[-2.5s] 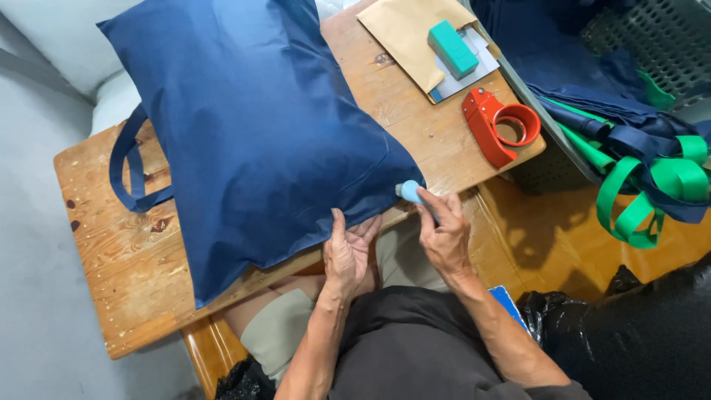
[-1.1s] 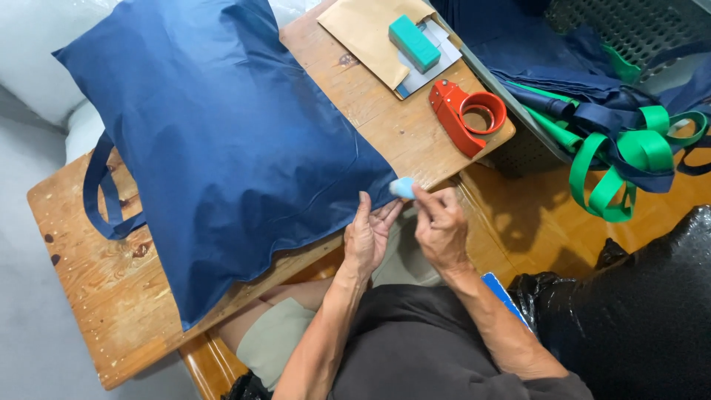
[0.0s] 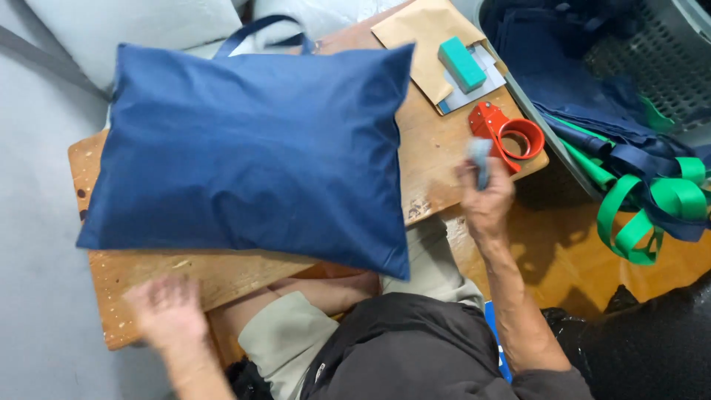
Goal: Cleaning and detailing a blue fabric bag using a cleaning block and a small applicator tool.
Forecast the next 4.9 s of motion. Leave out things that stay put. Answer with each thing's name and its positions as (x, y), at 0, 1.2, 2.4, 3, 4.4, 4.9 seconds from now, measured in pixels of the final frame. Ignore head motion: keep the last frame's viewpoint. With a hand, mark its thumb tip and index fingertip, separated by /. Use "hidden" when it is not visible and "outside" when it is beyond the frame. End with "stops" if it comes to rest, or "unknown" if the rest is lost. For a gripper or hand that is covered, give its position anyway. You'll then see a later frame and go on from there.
stuffed navy blue fabric bag: (253, 153) (255, 142) (274, 140) (275, 140) (281, 144) (280, 144)
small light blue brush: (480, 159) (390, 135) (229, 295) (233, 300) (284, 251) (276, 261)
left hand: (136, 293)/(151, 284) (224, 219)/(202, 198) (225, 290)/(230, 290) (231, 290)/(239, 292) (252, 280)/(255, 268) (268, 265)/(273, 261)
right hand: (461, 168)/(464, 164) (392, 152)/(392, 142) (251, 297)/(231, 290) (253, 302)/(234, 294) (303, 259)/(286, 248) (298, 268)/(280, 256)

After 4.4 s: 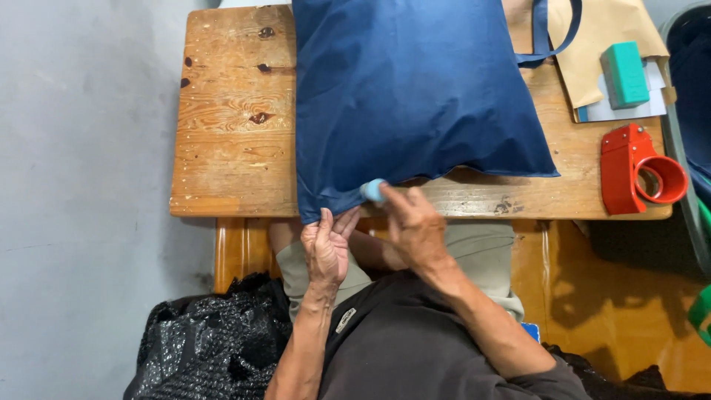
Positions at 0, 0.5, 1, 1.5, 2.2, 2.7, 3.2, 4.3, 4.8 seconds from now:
small light blue brush: (375, 193) (365, 200) (364, 213) (357, 200) (396, 192) (404, 192) (418, 195) (413, 204) (482, 180)
left hand: (327, 208)/(333, 199) (347, 201)/(351, 199) (343, 207)/(349, 203) (345, 204)/(356, 201) (369, 198)/(378, 204) (366, 201)/(375, 211) (401, 188)/(403, 191) (404, 187)/(418, 193) (426, 178)/(441, 186)
right hand: (389, 208)/(379, 191) (381, 215)/(371, 197) (371, 221)/(366, 205) (372, 212)/(365, 198) (411, 207)/(402, 191) (416, 208)/(412, 194) (429, 211)/(429, 192) (421, 215)/(419, 198) (484, 196)/(485, 178)

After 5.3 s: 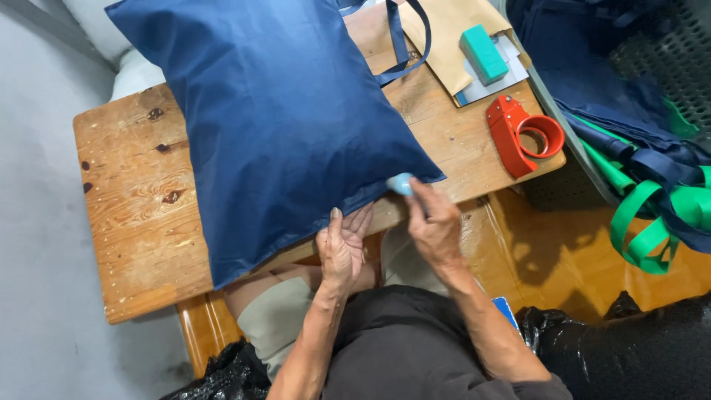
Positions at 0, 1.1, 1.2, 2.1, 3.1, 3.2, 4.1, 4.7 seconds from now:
stuffed navy blue fabric bag: (278, 126) (279, 120) (279, 119) (283, 117) (261, 114) (266, 113) (283, 114) (280, 113)
small light blue brush: (404, 187) (438, 178) (446, 176) (461, 177) (479, 171) (489, 167) (339, 183) (249, 214)
left hand: (338, 206)/(360, 207) (362, 195)/(387, 192) (368, 190)/(392, 189) (390, 179)/(412, 188) (320, 251)/(309, 244) (265, 276)/(263, 259) (250, 225)/(246, 232) (268, 231)/(262, 232)
right hand: (408, 198)/(405, 184) (440, 191)/(439, 176) (445, 190)/(446, 173) (461, 190)/(463, 175) (474, 180)/(493, 163) (478, 176)/(501, 157) (344, 194)/(344, 165) (266, 218)/(248, 214)

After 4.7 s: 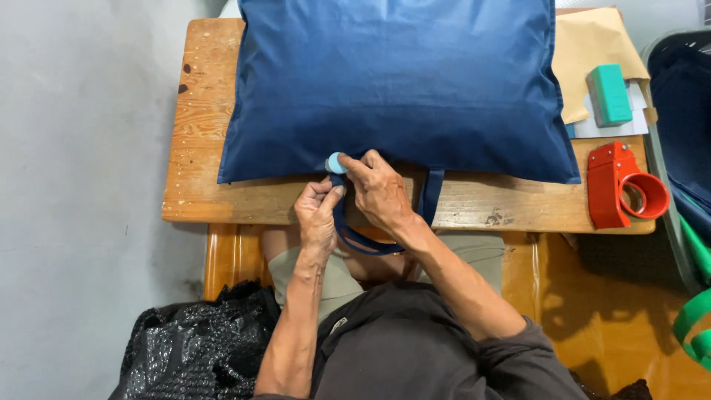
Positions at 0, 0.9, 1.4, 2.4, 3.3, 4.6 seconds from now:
small light blue brush: (338, 164) (347, 193) (356, 217) (380, 213) (358, 193) (391, 203)
left hand: (340, 188)/(333, 187) (330, 182)/(341, 172) (332, 177)/(342, 163) (326, 165)/(339, 147) (343, 173)/(343, 170) (316, 182)/(311, 172)
right hand: (351, 174)/(337, 164) (364, 203)/(348, 191) (370, 222)/(356, 211) (383, 224)/(382, 200) (368, 204)/(362, 189) (406, 219)/(397, 201)

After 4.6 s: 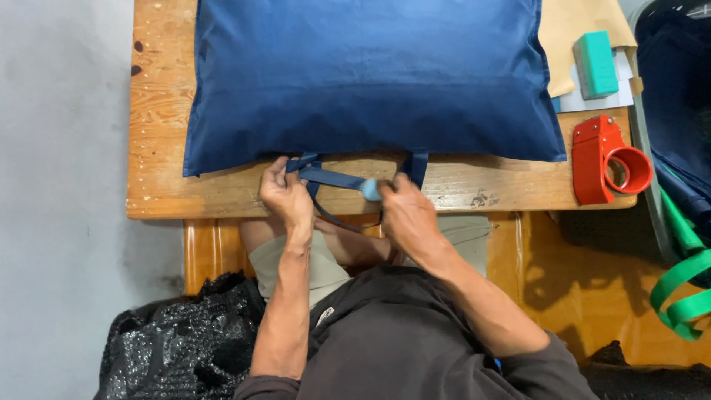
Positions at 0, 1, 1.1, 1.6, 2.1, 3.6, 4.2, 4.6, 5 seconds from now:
stuffed navy blue fabric bag: (370, 69) (374, 75) (374, 76) (377, 80) (376, 80) (368, 75) (373, 77) (384, 50) (377, 50)
small light blue brush: (373, 190) (425, 211) (406, 228) (388, 236) (373, 245) (429, 164) (402, 205) (472, 104) (458, 111)
left hand: (293, 171)/(287, 160) (371, 233)/(364, 229) (370, 241)/(363, 232) (359, 256)/(348, 250) (361, 261)/(349, 258) (365, 268)/(351, 271) (369, 275)/(356, 270) (351, 137)/(359, 134) (362, 19)/(357, 29)
right hand: (389, 206)/(379, 187) (429, 224)/(426, 201) (415, 239)/(409, 216) (397, 244)/(390, 228) (390, 250)/(381, 234) (443, 175)/(435, 165) (427, 203)/(411, 192) (479, 119)/(486, 94) (469, 123)/(471, 98)

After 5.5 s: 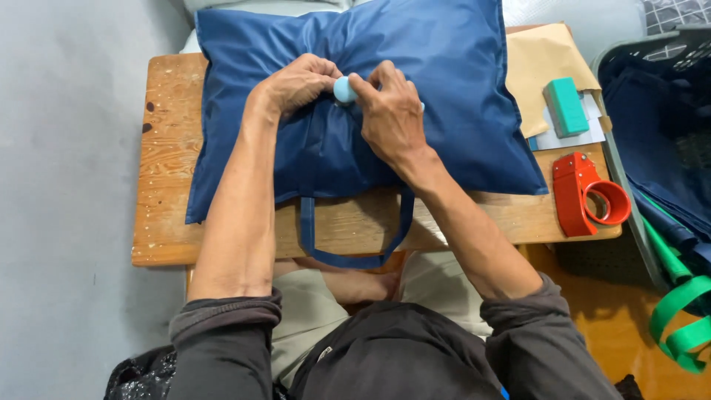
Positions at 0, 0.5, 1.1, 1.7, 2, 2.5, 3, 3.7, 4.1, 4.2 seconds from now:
stuffed navy blue fabric bag: (358, 106) (354, 102) (358, 101) (353, 99) (354, 103) (352, 104) (368, 117) (364, 105) (361, 101) (359, 99)
small light blue brush: (348, 90) (418, 187) (415, 218) (381, 136) (344, 73) (423, 171) (472, 203) (469, 107) (416, 95) (376, 123)
left hand: (345, 92)/(343, 94) (346, 71)/(341, 80) (345, 69)/(341, 79) (343, 68)/(340, 78) (340, 79)/(339, 82) (357, 144)/(357, 147) (410, 212)/(418, 200) (427, 32)/(447, 71) outside/(443, 56) outside/(440, 57)
right hand: (371, 96)/(354, 81) (440, 194)/(420, 181) (433, 228)/(418, 215) (394, 140)/(386, 124) (359, 83)/(353, 73) (428, 185)/(432, 158) (469, 220)/(486, 187) (480, 126)/(487, 92) (426, 113)/(417, 94) (395, 132)/(383, 115)

